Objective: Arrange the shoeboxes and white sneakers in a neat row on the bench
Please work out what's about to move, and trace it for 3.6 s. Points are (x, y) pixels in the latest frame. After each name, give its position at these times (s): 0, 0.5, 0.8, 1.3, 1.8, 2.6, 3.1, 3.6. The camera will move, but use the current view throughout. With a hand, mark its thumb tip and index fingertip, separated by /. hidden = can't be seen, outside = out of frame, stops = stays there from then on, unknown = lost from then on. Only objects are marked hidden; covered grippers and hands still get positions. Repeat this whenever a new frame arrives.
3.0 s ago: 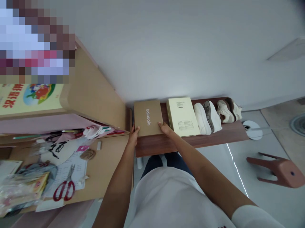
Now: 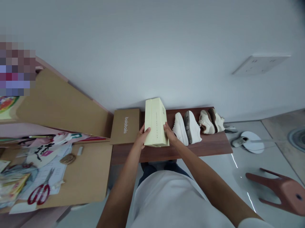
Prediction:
pale yellow shoebox: (156, 122) (155, 123) (159, 123) (164, 123) (160, 121) (156, 125) stops
left hand: (151, 128)/(147, 123) (153, 130)/(148, 124) (149, 128)/(148, 126) (153, 131)/(158, 135) (151, 130)/(149, 129) (148, 133)/(145, 130) (147, 133)/(146, 129) (156, 129)/(149, 123)

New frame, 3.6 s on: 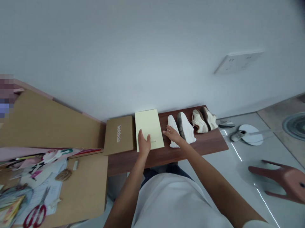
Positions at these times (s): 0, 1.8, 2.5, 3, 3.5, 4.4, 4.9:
white sneaker: (173, 129) (174, 129) (169, 124) stops
white sneaker: (186, 128) (185, 127) (182, 121) (180, 122) stops
left hand: (149, 135)/(142, 129) (178, 140)/(176, 140) (175, 134)/(173, 133) (175, 134)/(172, 134) (175, 135)/(173, 133) (201, 133)/(197, 129) (202, 132)/(199, 130)
right hand: (162, 132)/(164, 125) (189, 139)/(189, 137) (184, 134)/(185, 133) (182, 134)/(182, 133) (181, 134)/(180, 135) (215, 128)/(215, 123) (212, 129)/(212, 125)

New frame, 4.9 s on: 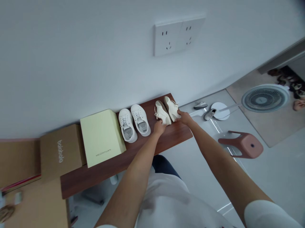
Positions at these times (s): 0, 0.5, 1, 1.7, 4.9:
cream sneaker with brown sole: (163, 113) (158, 109) (157, 109) (157, 108) (148, 118)
cream sneaker with brown sole: (172, 108) (170, 105) (169, 105) (167, 105) (158, 115)
left hand: (166, 126)/(163, 124) (164, 122)/(163, 117) (162, 121)/(161, 113) (165, 114)/(164, 112) (80, 161)/(90, 152)
right hand: (176, 121)/(176, 116) (174, 118)/(172, 114) (172, 115)/(170, 112) (169, 113)/(169, 112) (115, 150)/(117, 148)

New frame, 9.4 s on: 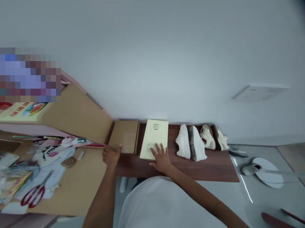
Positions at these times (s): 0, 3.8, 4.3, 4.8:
brown shoebox: (124, 137) (121, 135) (123, 137) (132, 137)
left hand: (121, 146)/(107, 147) (112, 144)/(118, 140) (116, 145)/(119, 140) (123, 146)/(127, 146)

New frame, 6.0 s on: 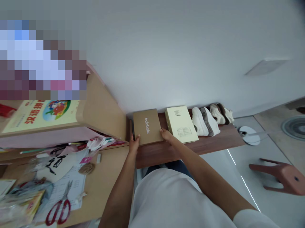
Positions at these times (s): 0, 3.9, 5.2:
left hand: (139, 134)/(133, 131) (175, 127)/(172, 129) (173, 126)/(161, 122)
right hand: (158, 129)/(160, 128) (191, 126)/(189, 119) (186, 124)/(185, 120)

